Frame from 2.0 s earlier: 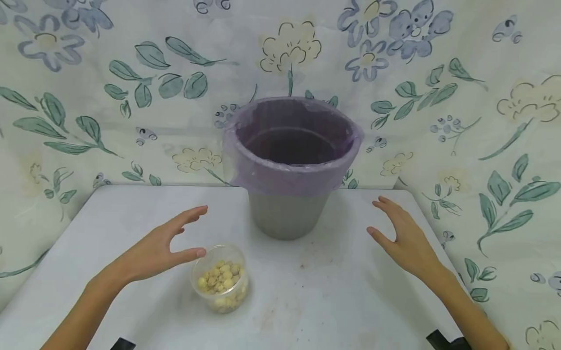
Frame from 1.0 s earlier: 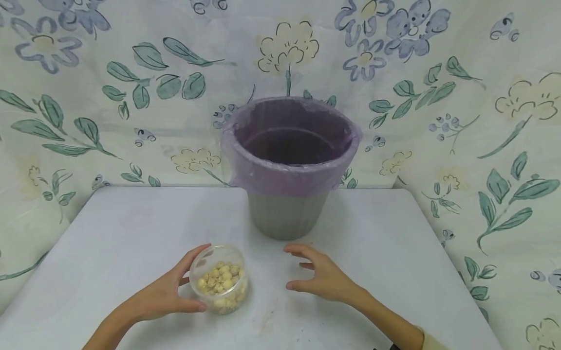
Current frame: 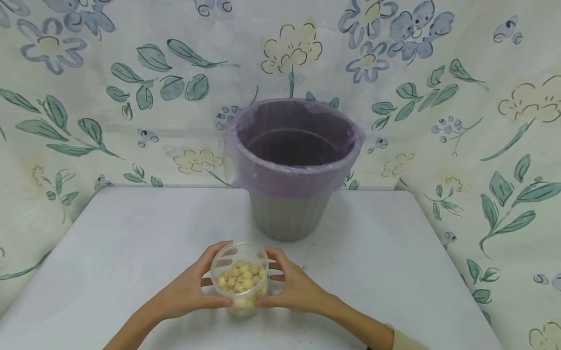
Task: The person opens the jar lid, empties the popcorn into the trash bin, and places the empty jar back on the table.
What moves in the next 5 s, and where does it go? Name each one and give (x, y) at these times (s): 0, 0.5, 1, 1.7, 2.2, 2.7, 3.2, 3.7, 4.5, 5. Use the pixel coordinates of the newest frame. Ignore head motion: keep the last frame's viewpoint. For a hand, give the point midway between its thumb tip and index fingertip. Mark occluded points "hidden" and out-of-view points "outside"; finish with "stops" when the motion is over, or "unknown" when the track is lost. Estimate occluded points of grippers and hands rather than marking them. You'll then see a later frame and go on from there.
clear plastic jar: (242, 283) (265, 277) (292, 279) (311, 270) (314, 266) (320, 270) (316, 273) (317, 265) (316, 263) (313, 268)
clear round jar lid: (239, 268) (264, 267) (295, 262) (315, 254) (321, 250) (324, 253) (321, 256) (322, 249) (319, 249) (318, 251)
yellow popcorn: (242, 282) (264, 278) (293, 277) (311, 269) (314, 266) (319, 269) (315, 272) (317, 265) (316, 263) (313, 267)
left hand: (220, 269) (243, 268) (272, 256) (298, 249) (297, 238) (304, 246) (298, 245) (302, 241) (300, 241) (296, 242)
right hand: (245, 273) (254, 271) (280, 267) (297, 256) (302, 254) (305, 259) (302, 260) (303, 255) stops

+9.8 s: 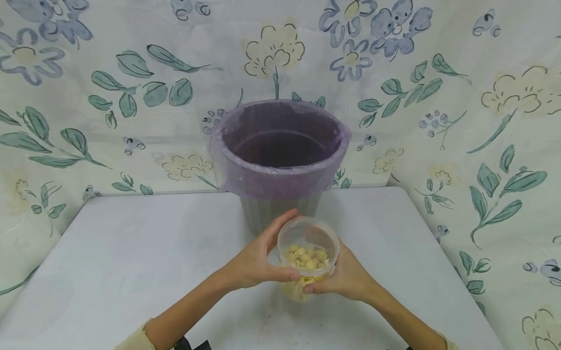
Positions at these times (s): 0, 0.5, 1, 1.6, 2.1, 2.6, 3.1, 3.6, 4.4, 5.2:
clear plastic jar: (306, 263) (307, 263) (318, 260) (334, 252) (348, 233) (363, 209) (373, 196) (382, 183) (386, 159) (389, 132)
clear round jar lid: (309, 246) (309, 244) (272, 228) (236, 271) (231, 285) (229, 288) stops
yellow popcorn: (306, 264) (306, 264) (316, 266) (331, 258) (344, 240) (358, 218) (367, 206) (376, 193) (382, 170) (385, 145)
left hand: (284, 239) (287, 238) (253, 226) (219, 257) (216, 278) (212, 285) (203, 226) (196, 177) (219, 131) (230, 124)
right hand: (290, 254) (292, 254) (302, 252) (318, 244) (332, 228) (348, 205) (357, 190) (365, 178) (369, 154) (372, 127)

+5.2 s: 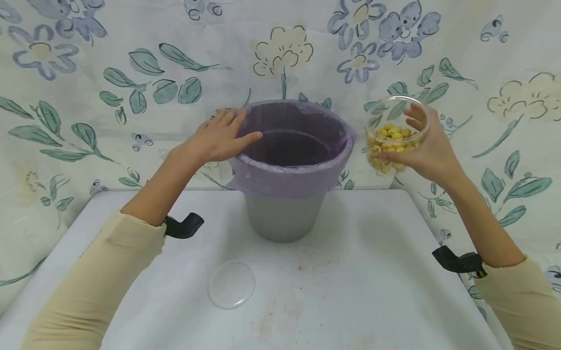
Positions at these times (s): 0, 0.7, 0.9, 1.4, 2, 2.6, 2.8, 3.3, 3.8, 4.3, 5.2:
clear plastic jar: (395, 134) (375, 105) (367, 104) (359, 106) (355, 105) (354, 103) (353, 103) (353, 101) (351, 101) (348, 101) (345, 98)
yellow popcorn: (391, 147) (379, 114) (371, 111) (364, 111) (349, 117) (346, 117) (346, 117) (344, 120) (342, 120) (342, 119) (333, 126)
right hand: (379, 129) (361, 112) (352, 110) (342, 106) (336, 107) (335, 105) (334, 104) (334, 100) (334, 98) (328, 94) (325, 102)

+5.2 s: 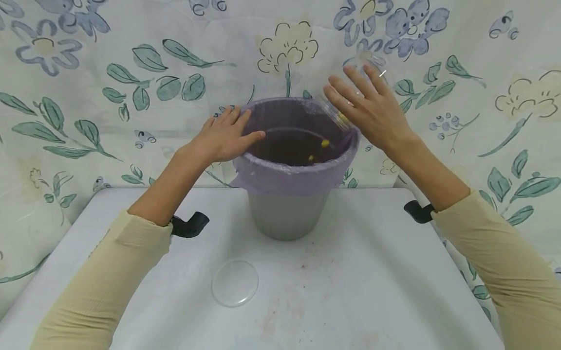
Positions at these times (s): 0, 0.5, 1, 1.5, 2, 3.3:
clear plastic jar: (351, 95) (342, 99) (354, 96) (397, 127) (395, 190) hidden
right hand: (330, 100) (325, 114) (334, 101) (379, 130) (384, 184) unknown

